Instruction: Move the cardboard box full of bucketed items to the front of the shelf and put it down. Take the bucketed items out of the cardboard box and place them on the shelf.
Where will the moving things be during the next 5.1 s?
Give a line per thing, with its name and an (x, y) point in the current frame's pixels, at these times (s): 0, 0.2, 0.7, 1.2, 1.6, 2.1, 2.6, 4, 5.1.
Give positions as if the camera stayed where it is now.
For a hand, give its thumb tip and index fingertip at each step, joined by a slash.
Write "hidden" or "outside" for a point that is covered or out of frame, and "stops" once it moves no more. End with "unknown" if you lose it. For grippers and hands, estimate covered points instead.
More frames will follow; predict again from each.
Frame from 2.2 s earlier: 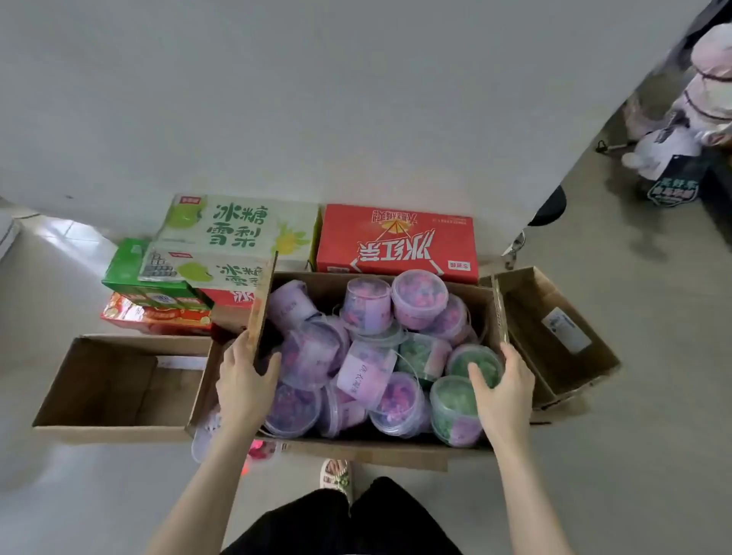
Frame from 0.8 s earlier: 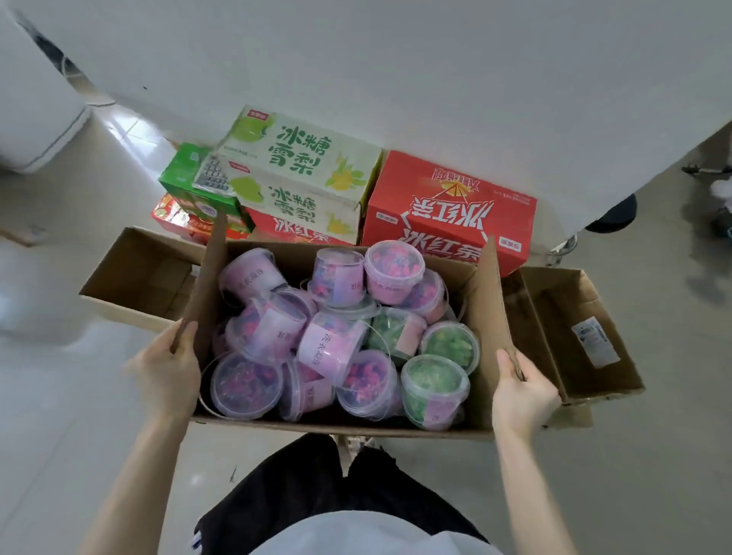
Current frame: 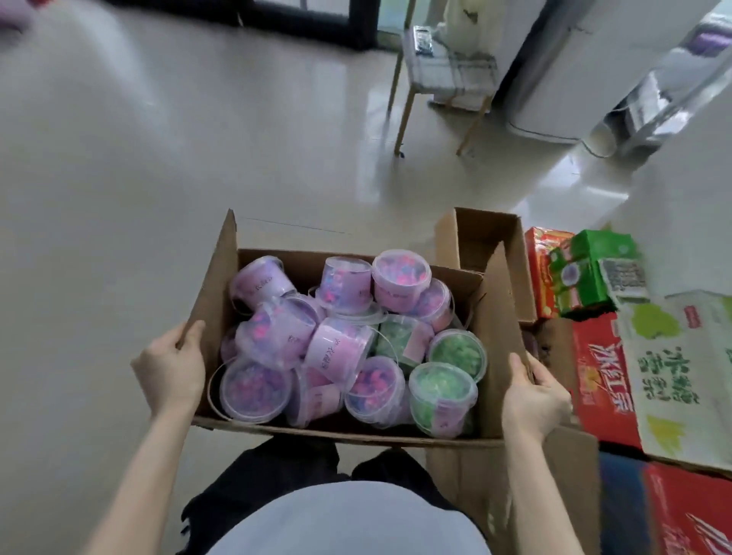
open cardboard box of buckets: (355, 346) (278, 306) (112, 212) outside outside outside outside outside outside
left hand: (195, 321)/(187, 325) (75, 307)/(81, 330) outside outside outside outside outside outside outside
right hand: (515, 355)/(528, 353) (411, 266)/(424, 262) (175, 86)/(186, 86) outside outside outside outside outside outside

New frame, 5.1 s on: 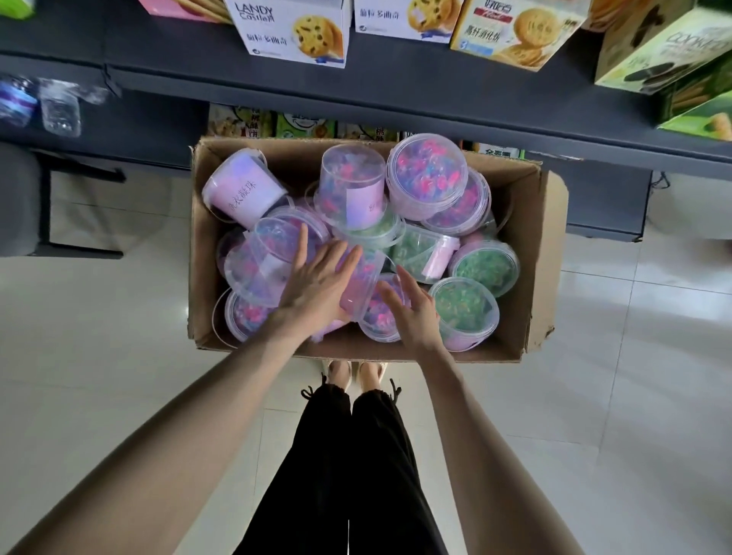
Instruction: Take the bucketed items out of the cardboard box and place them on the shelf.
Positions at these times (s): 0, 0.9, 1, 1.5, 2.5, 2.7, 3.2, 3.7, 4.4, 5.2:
pink laundry pod bucket: (269, 260) (279, 251) (278, 250) (261, 356) hidden hidden hidden hidden hidden hidden
pink laundry pod bucket: (352, 281) (365, 300) (363, 305) (448, 334) hidden hidden hidden hidden hidden hidden
left hand: (332, 302)/(352, 236) (307, 287)/(240, 236) (306, 284)/(250, 243) (296, 414)/(246, 319) unknown
right hand: (379, 282)/(396, 264) (358, 295)/(394, 271) (357, 301)/(392, 274) (477, 377)/(495, 260) unknown

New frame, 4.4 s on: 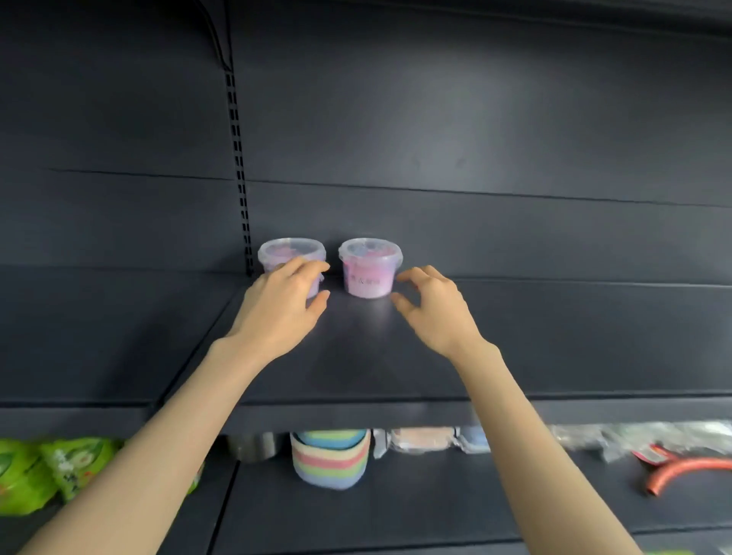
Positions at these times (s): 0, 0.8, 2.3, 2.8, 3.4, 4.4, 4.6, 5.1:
pink laundry pod bucket: hidden hidden outside outside (637, 384) (491, 289) (480, 278) (467, 271)
pink laundry pod bucket: outside outside outside outside outside (552, 285) (541, 279) (525, 271)
left hand: (323, 284)/(323, 260) outside outside outside (617, 371)/(574, 347) (498, 301)/(487, 280) (466, 292)/(471, 262) (471, 287)/(468, 256)
right hand: (396, 291)/(399, 274) outside outside outside outside (552, 276)/(546, 265) (534, 291)/(538, 263) (530, 289)/(526, 260)

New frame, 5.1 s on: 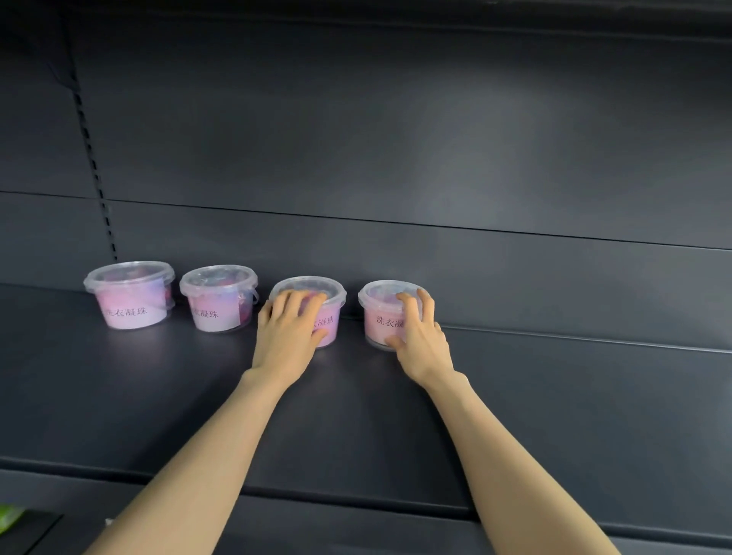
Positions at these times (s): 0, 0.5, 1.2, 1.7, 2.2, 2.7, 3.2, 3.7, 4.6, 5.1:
left hand: (319, 329)/(319, 291) (310, 342)/(314, 309) outside outside outside outside outside outside unknown
right hand: (398, 336)/(397, 301) (397, 344)/(401, 311) outside outside outside outside outside outside unknown

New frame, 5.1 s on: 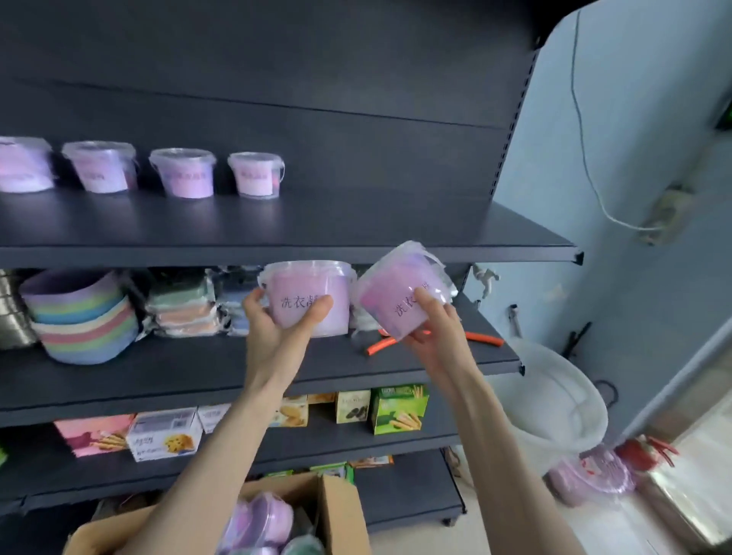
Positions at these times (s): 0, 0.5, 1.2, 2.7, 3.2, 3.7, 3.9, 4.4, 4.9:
pink laundry pod bucket: (308, 298) (339, 182) (340, 186) (324, 179) stops
pink laundry pod bucket: (404, 291) (405, 180) (391, 183) (376, 180) stops
left hand: (327, 300)/(275, 282) (360, 180)/(312, 175) (347, 195)/(325, 160) (335, 263)/(332, 253) outside outside outside outside outside
right hand: (413, 292)/(414, 293) (410, 179)/(422, 189) (383, 190)/(403, 159) (386, 256)/(384, 250) outside outside outside outside (145, 553)/(188, 508)

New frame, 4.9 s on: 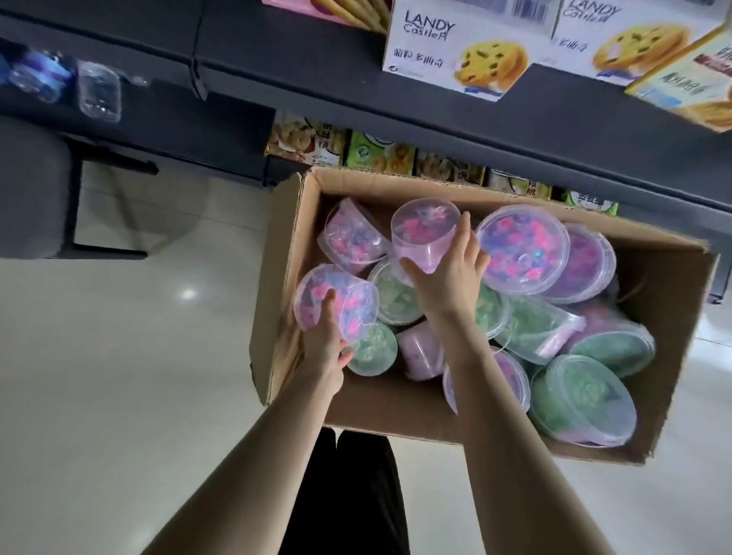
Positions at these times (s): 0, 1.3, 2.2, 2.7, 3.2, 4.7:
pink laundry pod bucket: (426, 235) outside hidden hidden hidden hidden

